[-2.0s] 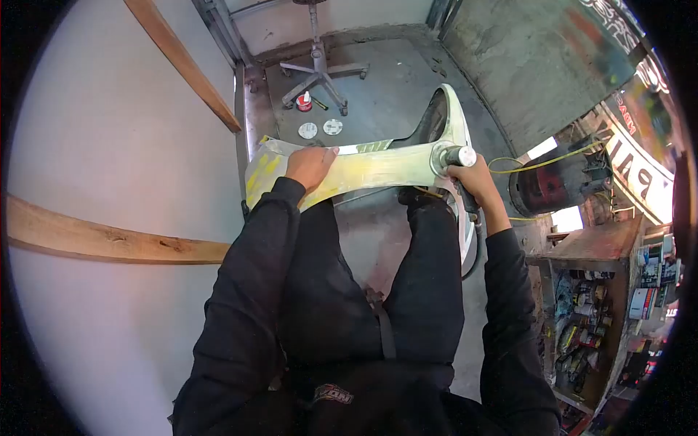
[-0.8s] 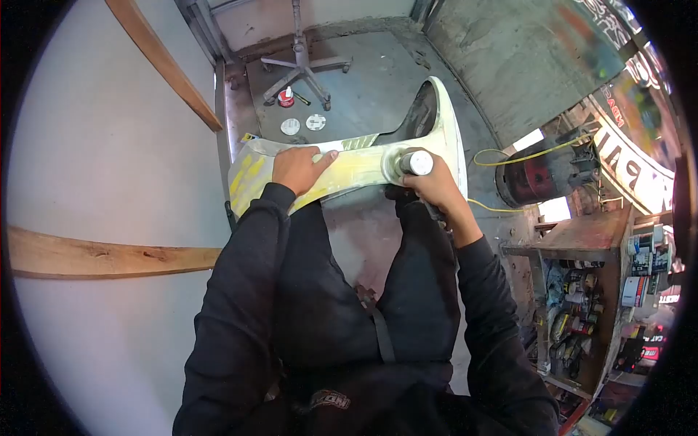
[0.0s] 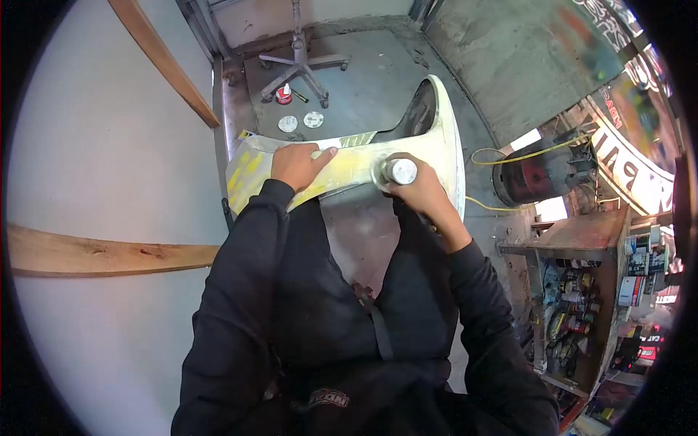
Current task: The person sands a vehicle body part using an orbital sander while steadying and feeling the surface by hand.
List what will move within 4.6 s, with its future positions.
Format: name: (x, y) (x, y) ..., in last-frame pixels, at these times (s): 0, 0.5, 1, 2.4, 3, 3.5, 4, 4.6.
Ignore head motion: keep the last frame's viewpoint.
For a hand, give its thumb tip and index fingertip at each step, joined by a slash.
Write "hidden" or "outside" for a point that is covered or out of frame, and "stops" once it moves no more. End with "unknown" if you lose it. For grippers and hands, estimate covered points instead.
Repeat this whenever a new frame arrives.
silver orbital sander: (399, 171) (378, 178) (388, 178) (401, 175) (378, 175) (398, 176) (388, 174) (381, 165)
right hand: (388, 184)/(392, 160) (375, 193)/(372, 165) (384, 191)/(383, 167) (392, 189)/(394, 163) (376, 189)/(372, 164) (391, 187)/(392, 163) (382, 187)/(382, 162) (379, 180)/(377, 155)

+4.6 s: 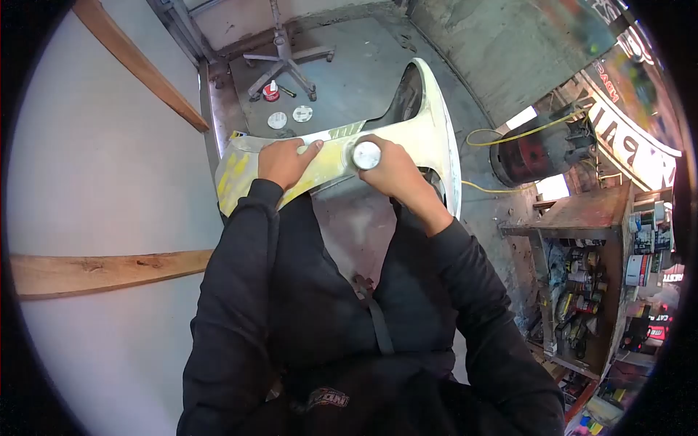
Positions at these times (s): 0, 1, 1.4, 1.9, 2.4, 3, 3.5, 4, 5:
silver orbital sander: (365, 155) (370, 144) (393, 147) (382, 145) (383, 142) (382, 137) (409, 131) (384, 135) (374, 155)
right hand: (364, 170)/(361, 144) (368, 160)/(367, 137) (384, 162)/(387, 139) (375, 162)/(376, 138) (376, 159)/(379, 136) (376, 152)/(377, 130) (402, 147)/(404, 129) (380, 152)/(381, 130) (369, 171)/(369, 148)

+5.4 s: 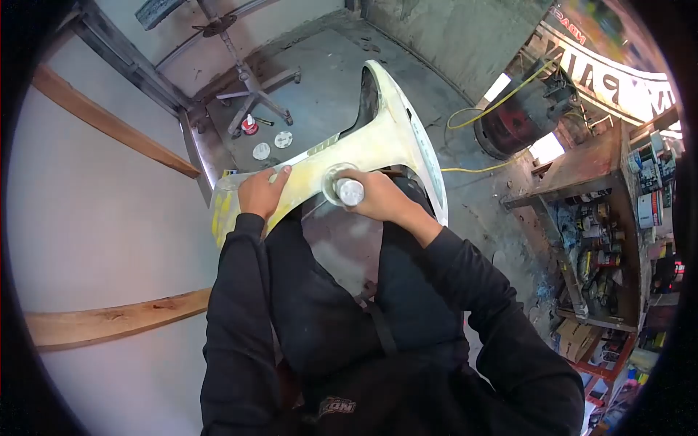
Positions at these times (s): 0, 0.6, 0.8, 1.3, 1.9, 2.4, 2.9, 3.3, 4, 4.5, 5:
silver orbital sander: (349, 191) (369, 187) (400, 154) (408, 147) stops
white and yellow vehicle body panel: (318, 169) (323, 167) (331, 163) (334, 160) (335, 158) (336, 156) (337, 160) (342, 162) (337, 157) stops
left hand: (288, 168)/(272, 172) (289, 175)/(275, 170) (305, 184)/(287, 158) (329, 195)/(306, 149) (324, 179)/(306, 137) (327, 165)/(304, 161) (322, 150)/(301, 158) (339, 161)/(306, 167) (349, 174)/(323, 146) (345, 163)/(317, 153) (327, 158)/(316, 153)
right hand: (348, 203)/(338, 176) (363, 201)/(359, 170) (388, 165)/(394, 138) (395, 163)/(396, 147) stops

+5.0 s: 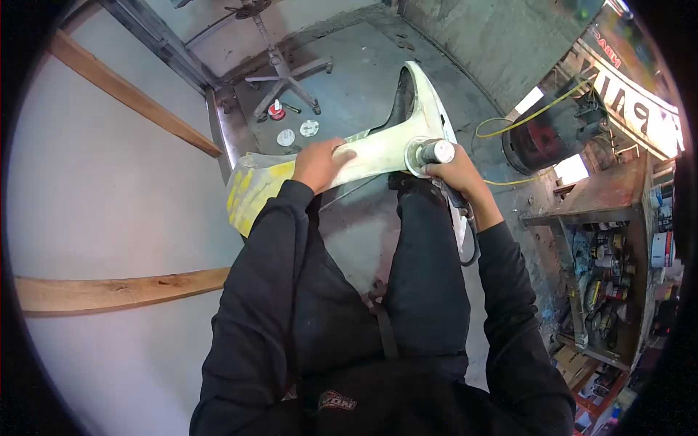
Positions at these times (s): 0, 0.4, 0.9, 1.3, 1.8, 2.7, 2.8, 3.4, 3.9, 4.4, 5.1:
silver orbital sander: (436, 153) (436, 152) (436, 152) (435, 152) (437, 152) (436, 154) (439, 157) (474, 157) stops
white and yellow vehicle body panel: (362, 155) (360, 156) (360, 155) (360, 155) (354, 154) (364, 152) (365, 151) (374, 147) (369, 146) stops
left hand: (352, 154)/(342, 147) (341, 162)/(330, 137) (350, 165)/(330, 147) (350, 164)/(331, 149) (376, 203)/(385, 160) (349, 188)/(353, 143) (352, 187)/(353, 141) (353, 185)/(353, 135) (401, 191)/(414, 144) (414, 191)/(418, 143) (423, 180)/(434, 138)
right hand: (425, 171)/(425, 153) (426, 169)/(425, 151) (426, 169)/(425, 151) (426, 169)/(426, 152) (426, 170)/(425, 152) (428, 171)/(428, 152) (429, 173)/(429, 153) (461, 165)/(462, 158) (460, 173)/(459, 163) stops

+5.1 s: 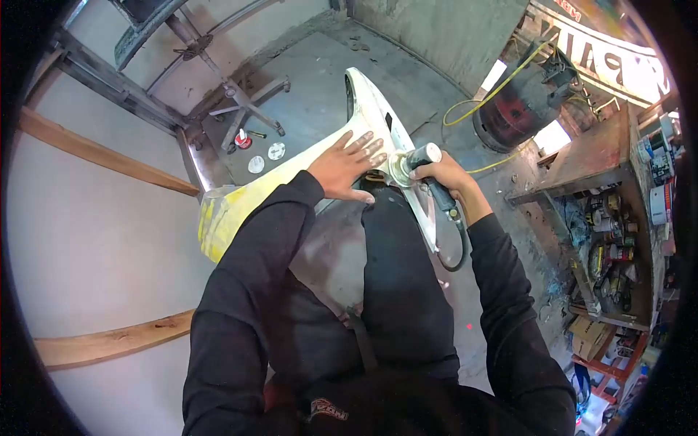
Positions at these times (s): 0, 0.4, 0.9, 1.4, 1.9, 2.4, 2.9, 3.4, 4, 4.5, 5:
silver orbital sander: (422, 158) (421, 158) (421, 158) (421, 159) (420, 160) (375, 171) (366, 148) (382, 170) (361, 144) (388, 165) (364, 139)
white and yellow vehicle body panel: (311, 162) (307, 164) (312, 164) (303, 166) (311, 166) (312, 183) stops
left hand: (373, 191)/(378, 144) (380, 164)/(369, 125) (355, 144)/(337, 116) (352, 198)/(346, 150) (280, 176)/(268, 177) (280, 187)/(270, 192) stops
right hand: (414, 175)/(412, 164) (414, 175)/(411, 164) (415, 176)/(411, 164) (413, 176)/(411, 164) (415, 176)/(411, 163) (368, 190)/(368, 165) (359, 169)/(360, 151) (374, 188)/(375, 165) (354, 166)/(356, 150) (378, 184)/(379, 163) (357, 159)/(358, 146)

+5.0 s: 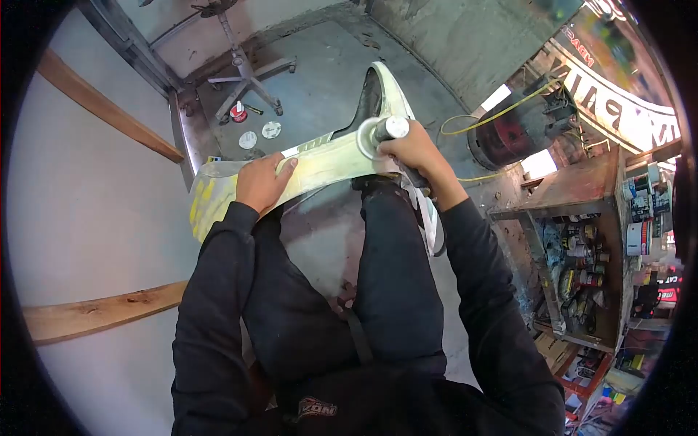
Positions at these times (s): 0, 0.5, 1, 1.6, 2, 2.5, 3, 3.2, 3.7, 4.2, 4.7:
silver orbital sander: (390, 130) (403, 158) (403, 152) (410, 143) (431, 180) (419, 165) (404, 115) (405, 117) (421, 169) (408, 114) (418, 161)
right hand: (381, 148)/(381, 135) (393, 174)/(394, 155) (392, 170)/(393, 153) (400, 161)/(401, 148) (419, 193)/(419, 173) (409, 181)/(409, 165) (394, 131)/(397, 124) (395, 134)/(397, 127) (409, 183)/(410, 166) (400, 132)/(401, 125) (407, 177)/(407, 161)

